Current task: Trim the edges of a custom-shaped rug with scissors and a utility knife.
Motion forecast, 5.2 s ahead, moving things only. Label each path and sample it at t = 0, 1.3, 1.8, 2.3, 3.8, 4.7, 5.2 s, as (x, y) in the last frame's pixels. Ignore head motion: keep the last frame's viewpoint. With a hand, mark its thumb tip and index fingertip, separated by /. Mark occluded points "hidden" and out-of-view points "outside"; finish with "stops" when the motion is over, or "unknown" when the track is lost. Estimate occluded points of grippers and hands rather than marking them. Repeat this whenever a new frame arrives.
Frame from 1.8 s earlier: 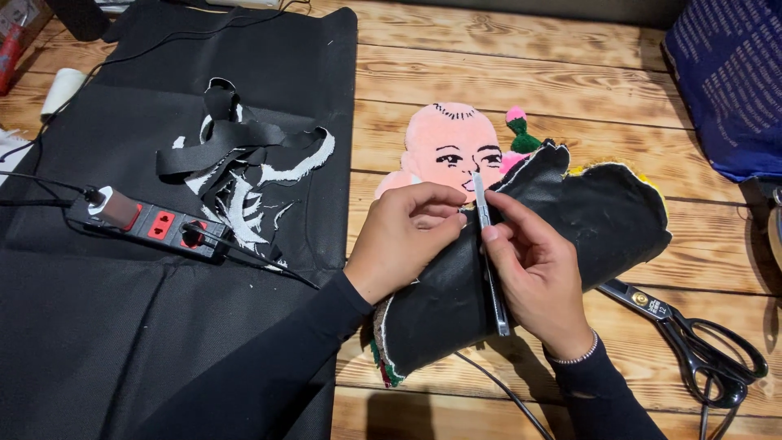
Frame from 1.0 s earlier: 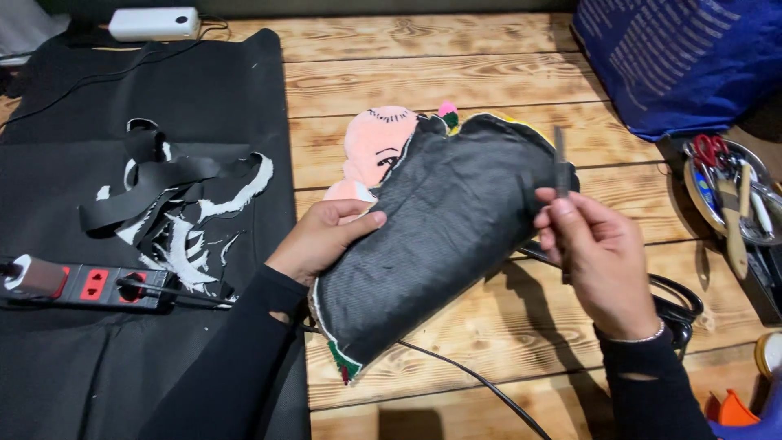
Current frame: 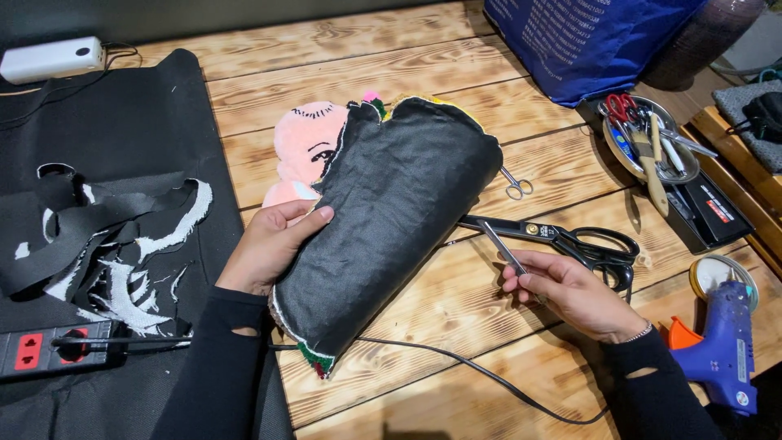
tufted baby-figure rug with black backing: (379, 210) (367, 219) (364, 217) (365, 215) (357, 225) stops
slim metal utility knife: (511, 259) (502, 316) stops
small silver scissors: (513, 182) (551, 134) (492, 142) (424, 208) (382, 210) (389, 212) (410, 211)
left hand: (327, 213)/(336, 213) (342, 226)/(327, 190) (343, 233)/(333, 185) (341, 232)/(333, 188) (352, 241)/(357, 210) (355, 242)/(363, 215) (356, 242)/(363, 207)
right hand: (521, 277)/(503, 258) (547, 173)/(539, 174) (517, 167)/(485, 167) (440, 255)/(433, 247) (427, 249)/(444, 212) (439, 244)/(454, 209) (457, 246)/(474, 204)

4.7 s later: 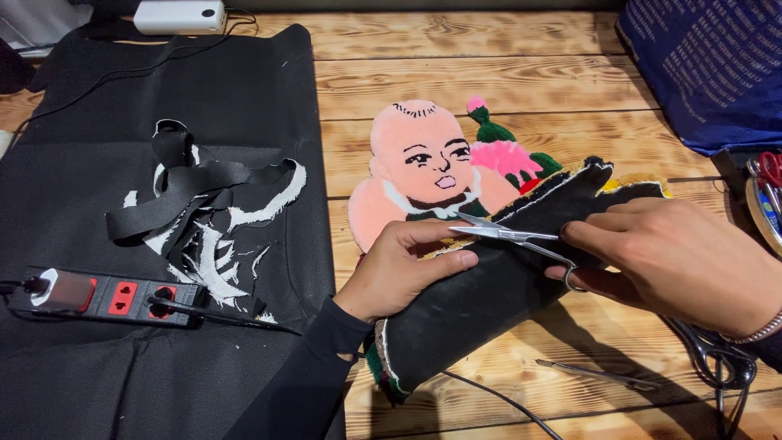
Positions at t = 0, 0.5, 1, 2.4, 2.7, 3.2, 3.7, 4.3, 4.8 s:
tufted baby-figure rug with black backing: (477, 244) (477, 243) (479, 240) (480, 239) (473, 243) (483, 236) (491, 228) (481, 222) (488, 224)
small silver scissors: (516, 237) (538, 240) (519, 235) (526, 198) (451, 189) (640, 163) (586, 113) (642, 126) (661, 137)
left hand: (471, 260)/(482, 233) (473, 261)/(484, 224) (471, 257)/(479, 223) (464, 250)/(469, 213) (463, 248)/(467, 217) (466, 251)/(467, 221) (475, 257)/(475, 221) (569, 255)/(581, 178) (577, 257)/(618, 187)
right hand: (561, 284)/(586, 249) (581, 291)/(610, 248) (562, 280)/(589, 246) (536, 254)/(557, 224) (493, 228)/(485, 196) (607, 225)/(601, 206) (577, 181)/(582, 152) (603, 197)/(599, 182) (622, 212)/(606, 191)

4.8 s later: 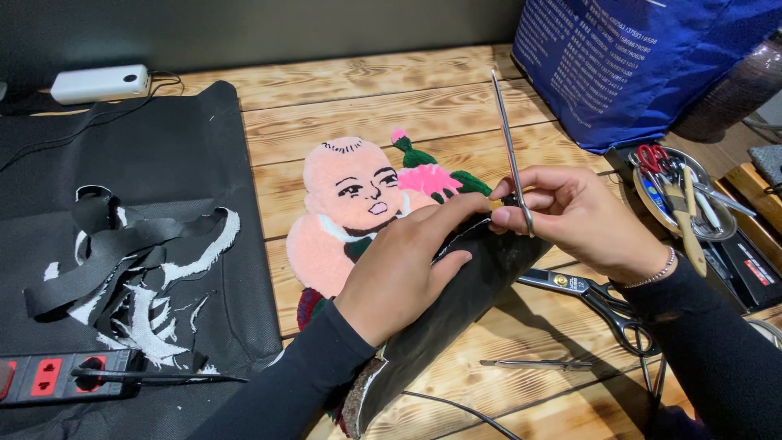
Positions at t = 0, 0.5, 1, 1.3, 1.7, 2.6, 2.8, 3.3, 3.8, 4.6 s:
tufted baby-figure rug with black backing: (397, 244) (396, 242) (412, 260) (416, 263) (422, 267) (422, 266) (421, 269) (423, 270) (416, 260) (407, 251)
slim metal utility knife: (536, 363) (536, 363) (536, 363) (536, 363) (536, 363) (536, 363) (536, 363) (548, 301) (566, 209) (585, 187)
small silver scissors: (511, 153) (519, 154) (559, 244) (587, 242) (575, 306) (540, 308) (562, 314) stops
left hand: (468, 261)/(482, 197) (466, 258)/(480, 197) (450, 242)/(462, 180) (461, 249)/(471, 184) (460, 250)/(477, 183) (463, 240)/(481, 179) (449, 229)/(464, 168) (469, 243)/(486, 180) (505, 264)/(530, 202) (509, 278)/(540, 213)
right hand: (507, 216)/(494, 200) (510, 221)/(493, 200) (570, 274)/(559, 257) (591, 287)/(590, 269) (609, 319)/(592, 294) (580, 314)/(563, 299) (560, 352)/(547, 323) (583, 305)/(563, 292) (550, 230)/(535, 195) (557, 231)/(542, 213)

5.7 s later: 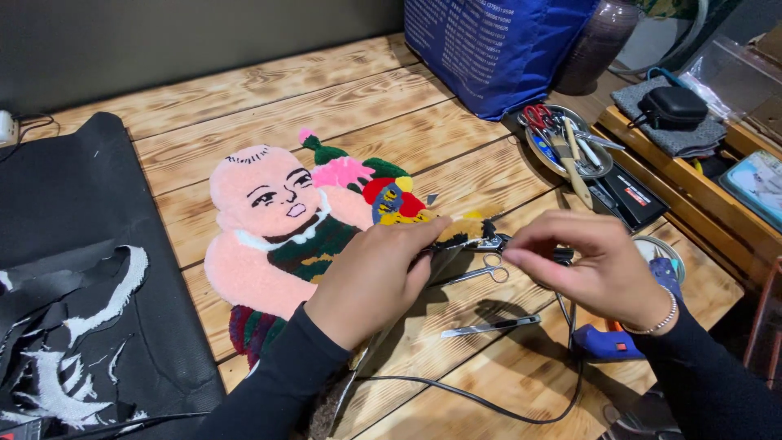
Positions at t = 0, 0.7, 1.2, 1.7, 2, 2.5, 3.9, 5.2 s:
slim metal utility knife: (491, 326) (491, 326) (491, 326) (487, 321) (494, 306) (500, 196) (493, 192) (497, 212)
left hand: (429, 259)/(450, 220) (429, 271)/(445, 227) (448, 270)/(456, 210) (408, 227)/(417, 164) (426, 242)/(441, 184) (435, 249)/(452, 199) (451, 241)/(441, 231) (452, 246)/(456, 227)
right hand: (509, 273)/(505, 258) (495, 271)/(494, 252) (503, 234)/(503, 225) (490, 335)/(477, 313) (499, 327)/(483, 315) (472, 216)/(466, 196) (469, 213)/(463, 208) (500, 228)/(492, 230)

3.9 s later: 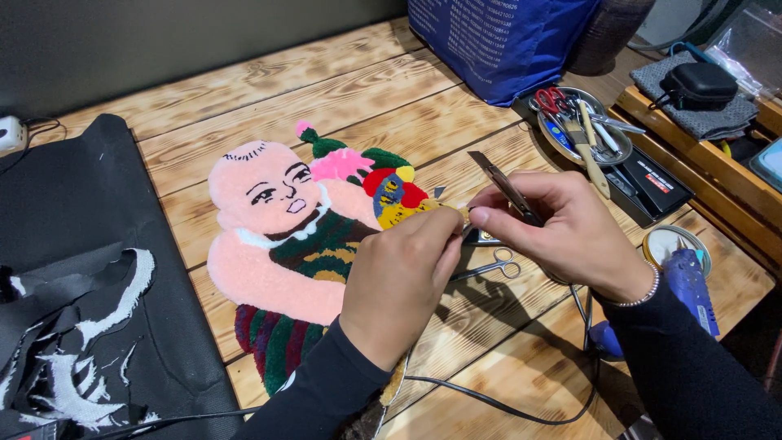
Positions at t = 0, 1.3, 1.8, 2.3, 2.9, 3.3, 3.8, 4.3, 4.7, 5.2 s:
slim metal utility knife: (506, 188) (511, 208) (494, 234) (510, 232) (510, 219) (516, 214) (510, 214) (508, 212) (521, 201) (519, 214)
left hand: (462, 241)/(452, 230) (463, 246)/(468, 226) (463, 242)/(467, 226) (461, 236)/(464, 223) (461, 234)/(464, 223) (460, 235)/(462, 221) (460, 236)/(462, 226) stops
right hand: (481, 210)/(474, 205) (514, 225)/(505, 227) (499, 251)/(491, 251) (511, 249)/(507, 241) (507, 235)/(503, 230) (495, 227)/(489, 208) (483, 237)/(483, 213) (482, 237)/(478, 212) (496, 225)/(497, 216) (487, 233)/(486, 217)

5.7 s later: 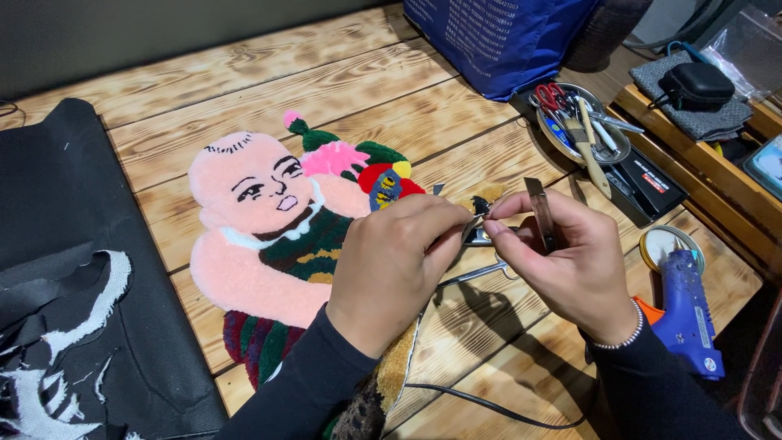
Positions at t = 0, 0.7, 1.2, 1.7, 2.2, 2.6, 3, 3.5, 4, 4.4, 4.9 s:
slim metal utility knife: (541, 214) (552, 210) (533, 208) (538, 205) (511, 185) (514, 168) (484, 208) (483, 206) (479, 207) stops
left hand: (463, 233)/(465, 219) (461, 234)/(463, 220) (460, 234)/(463, 219) (452, 225)/(450, 205) (452, 225)/(450, 205) (448, 219)/(445, 199) (451, 220)/(449, 200) (449, 222)/(451, 204) (445, 224)/(447, 211) (447, 222)/(449, 209) (450, 220)/(451, 207)
right hand: (495, 232)/(495, 213) (503, 225)/(503, 219) (489, 225)/(487, 212) (498, 217)/(497, 204) (473, 220)/(463, 201) (510, 185)/(489, 183) (494, 226)/(491, 233) (493, 226)/(490, 226) (488, 229)/(486, 236) (484, 226)/(488, 236) (479, 224)/(483, 232)

